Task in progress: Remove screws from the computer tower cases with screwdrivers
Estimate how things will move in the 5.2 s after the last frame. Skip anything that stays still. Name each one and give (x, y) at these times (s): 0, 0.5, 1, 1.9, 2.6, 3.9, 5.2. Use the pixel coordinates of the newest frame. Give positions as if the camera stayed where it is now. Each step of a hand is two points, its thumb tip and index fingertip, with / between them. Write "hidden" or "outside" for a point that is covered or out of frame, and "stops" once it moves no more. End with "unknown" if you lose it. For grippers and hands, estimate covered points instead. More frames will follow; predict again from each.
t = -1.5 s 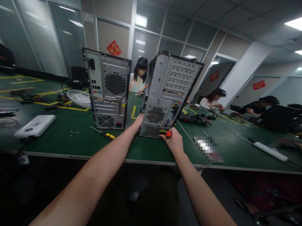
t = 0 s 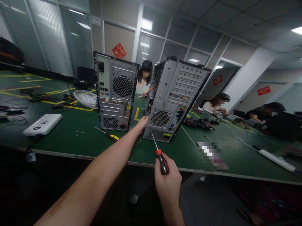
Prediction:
red and black screwdriver: (159, 154) (157, 152) (157, 151) (154, 148) stops
right hand: (159, 160)/(159, 153) (157, 157)/(158, 151) (157, 156)/(157, 151) (154, 162)/(152, 154) (152, 161)/(152, 156) (154, 159)/(153, 153) (152, 158)/(154, 149)

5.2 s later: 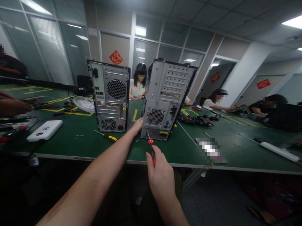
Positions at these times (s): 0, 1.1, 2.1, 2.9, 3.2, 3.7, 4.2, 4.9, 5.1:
right hand: (149, 154)/(150, 147) (151, 156)/(150, 147) (149, 153)/(155, 152) (150, 157)/(152, 147) (150, 155)/(156, 156) (149, 156)/(151, 156) (153, 156)/(150, 148) (152, 161)/(146, 149) (150, 160)/(148, 151)

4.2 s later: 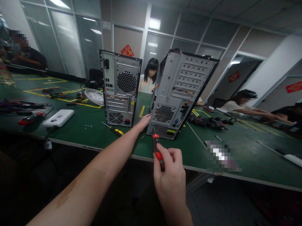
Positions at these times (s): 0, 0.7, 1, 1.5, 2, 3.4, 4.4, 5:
right hand: (159, 154)/(156, 145) (157, 158)/(151, 146) (155, 158)/(154, 148) (159, 160)/(153, 147) (156, 157)/(153, 149) (155, 158)/(148, 147) (156, 156)/(150, 147) (155, 158)/(150, 148)

